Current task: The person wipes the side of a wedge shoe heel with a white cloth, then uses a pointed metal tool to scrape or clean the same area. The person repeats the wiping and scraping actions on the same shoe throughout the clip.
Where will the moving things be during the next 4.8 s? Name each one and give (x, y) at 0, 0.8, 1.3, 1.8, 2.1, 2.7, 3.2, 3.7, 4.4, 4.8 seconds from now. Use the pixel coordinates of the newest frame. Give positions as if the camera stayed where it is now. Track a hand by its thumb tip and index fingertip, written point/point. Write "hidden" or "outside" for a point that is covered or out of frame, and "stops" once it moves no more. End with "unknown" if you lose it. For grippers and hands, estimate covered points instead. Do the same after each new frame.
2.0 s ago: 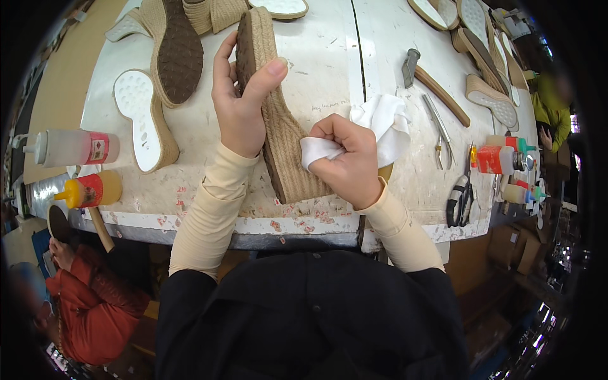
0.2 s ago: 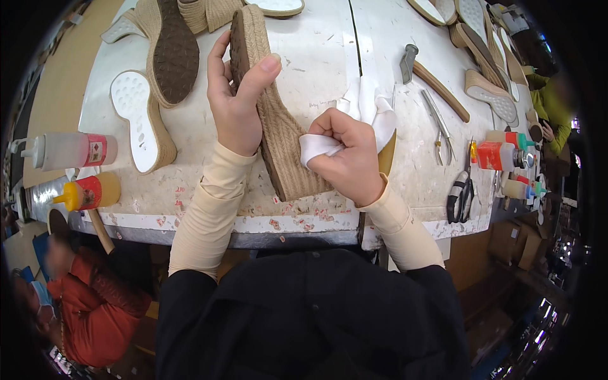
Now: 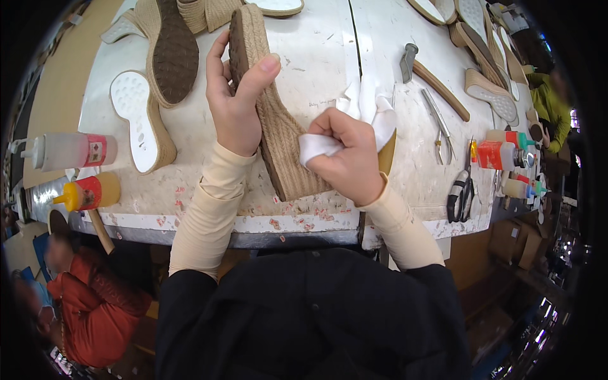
jute-wrapped wedge shoe sole with brown tread: (275, 116) (273, 113) (273, 113) (273, 114) (271, 113) (272, 112) (270, 112) (264, 112) (258, 115) (270, 110)
white cloth: (362, 119) (364, 112) (361, 109) (360, 106) (361, 106) (364, 105) (355, 115) (489, 228) (491, 187) (499, 188)
left hand: (271, 57)/(238, 35) (269, 53)/(238, 33) (272, 52)/(238, 31) (271, 52)/(240, 36) (268, 52)/(238, 38) (266, 51)/(237, 37) (252, 49)/(233, 35) (244, 49)/(226, 37) (235, 50)/(223, 38) (252, 48)/(231, 38)
right hand: (301, 141)/(310, 133) (300, 136)/(310, 129) (302, 134)/(311, 128) (304, 133)/(310, 126) (301, 133)/(309, 126) (300, 130)/(309, 123) (358, 88)/(342, 83) (545, 208)/(545, 194) (520, 151)/(527, 156) (519, 150)/(518, 152)

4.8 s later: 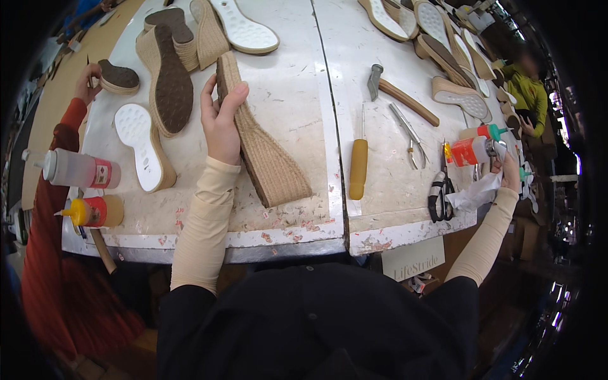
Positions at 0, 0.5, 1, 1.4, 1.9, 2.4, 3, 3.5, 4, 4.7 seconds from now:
white cloth: (483, 186) (499, 175) (357, 147) (347, 146) (348, 143) (348, 143) (351, 143) stops
right hand: (496, 145)/(495, 148) (521, 159)/(535, 155) (288, 149)/(290, 115) (282, 154)/(287, 122) (284, 154)/(285, 119) (282, 155)/(283, 122) stops

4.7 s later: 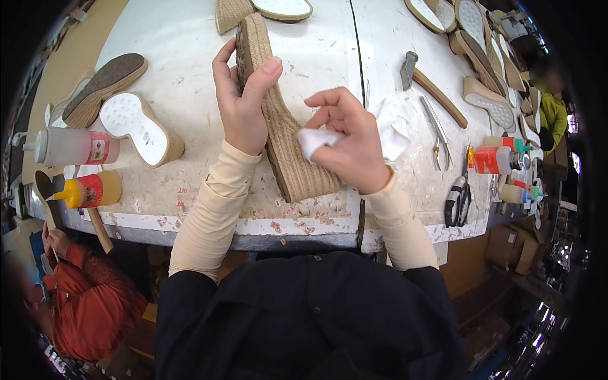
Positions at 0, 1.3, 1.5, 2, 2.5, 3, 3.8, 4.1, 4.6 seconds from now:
left hand: (272, 60)/(242, 44) (270, 59)/(240, 44) (270, 61)/(240, 45) (268, 59)/(241, 47) (270, 59)/(242, 47) (274, 60)/(244, 45) (283, 62)/(250, 46) stops
right hand: (305, 140)/(308, 104) (306, 141)/(306, 113) (308, 140)/(305, 113) (310, 117)/(308, 106) (305, 137)/(307, 128) (306, 131)/(310, 129) (310, 135)/(312, 133) stops

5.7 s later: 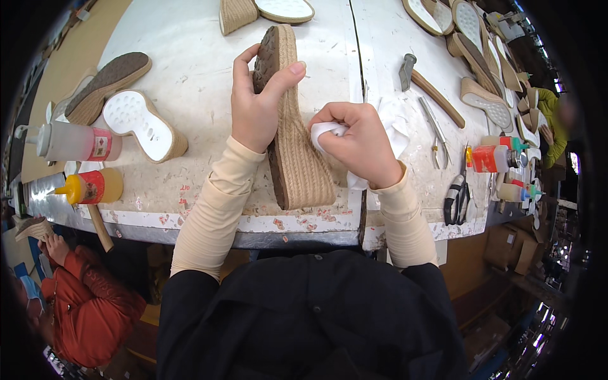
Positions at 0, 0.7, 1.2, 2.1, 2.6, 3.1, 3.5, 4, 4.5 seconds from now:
jute-wrapped wedge shoe sole with brown tread: (291, 123) (290, 130) (287, 126) (273, 115) (269, 113) (275, 116) (280, 114) stops
left hand: (298, 66)/(267, 51) (304, 72)/(274, 56) (301, 70)/(270, 50) (264, 55)/(238, 43) (253, 55)/(227, 40) (270, 56)/(234, 40) (279, 57)/(239, 40) (284, 58)/(241, 42) (285, 58)/(242, 42)
right hand: (313, 134)/(314, 133) (316, 137)/(314, 137) (307, 140)/(307, 139) (317, 121)/(312, 120) (319, 126)/(318, 111) (313, 138)/(309, 137) (319, 142)/(314, 140) (314, 141)/(322, 140) (316, 142)/(325, 140)

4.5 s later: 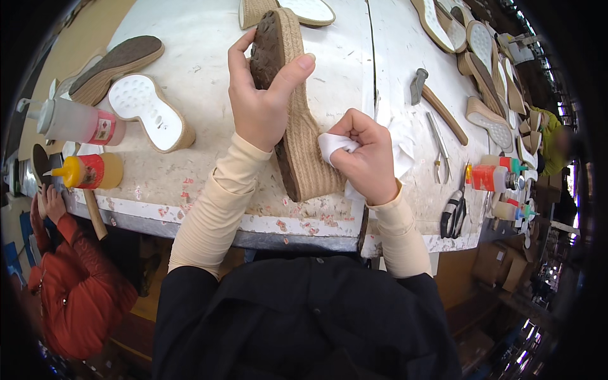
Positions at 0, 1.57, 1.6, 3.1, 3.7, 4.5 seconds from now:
jute-wrapped wedge shoe sole with brown tread: (298, 114) (297, 121) (297, 121) (282, 116) (287, 116) (288, 115)
white cloth: (395, 150) (397, 159) (397, 159) (486, 150) (349, 65) (349, 65)
awl with yellow-brown handle: hidden hidden hidden (371, 153) (371, 153) (341, 191)
left hand: (309, 60)/(264, 38) (310, 67)/(266, 40) (309, 67)/(266, 41) (255, 50)/(251, 42) (270, 51)/(249, 39) (284, 54)/(245, 37)
right hand: (327, 147)/(337, 146) (329, 157)/(327, 154) (330, 156)/(328, 154) (559, 154)/(552, 123) (362, 125)/(386, 99) (332, 217)/(342, 171)

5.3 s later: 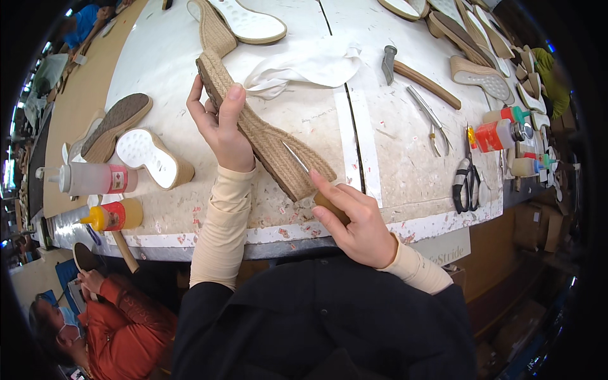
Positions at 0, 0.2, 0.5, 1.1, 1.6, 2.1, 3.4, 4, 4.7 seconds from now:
awl with yellow-brown handle: (320, 188) (322, 190) (331, 185) (337, 185) (329, 178) (329, 179) (334, 184) (344, 193) (349, 196)
left hand: (230, 87)/(205, 79) (230, 88)/(205, 79) (230, 89)/(206, 77) (235, 85)/(209, 74) (234, 85)/(209, 75) (234, 86)/(208, 74) (230, 87)/(204, 72) (225, 86)/(203, 73) (237, 93)/(202, 67)
right hand: (319, 212)/(314, 171) (321, 213)/(315, 174) (332, 208)/(322, 168) (339, 203)/(327, 169) (328, 198)/(316, 164) (334, 197)/(319, 166) (339, 197)/(325, 173) (346, 209)/(336, 181) (349, 214)/(339, 186)

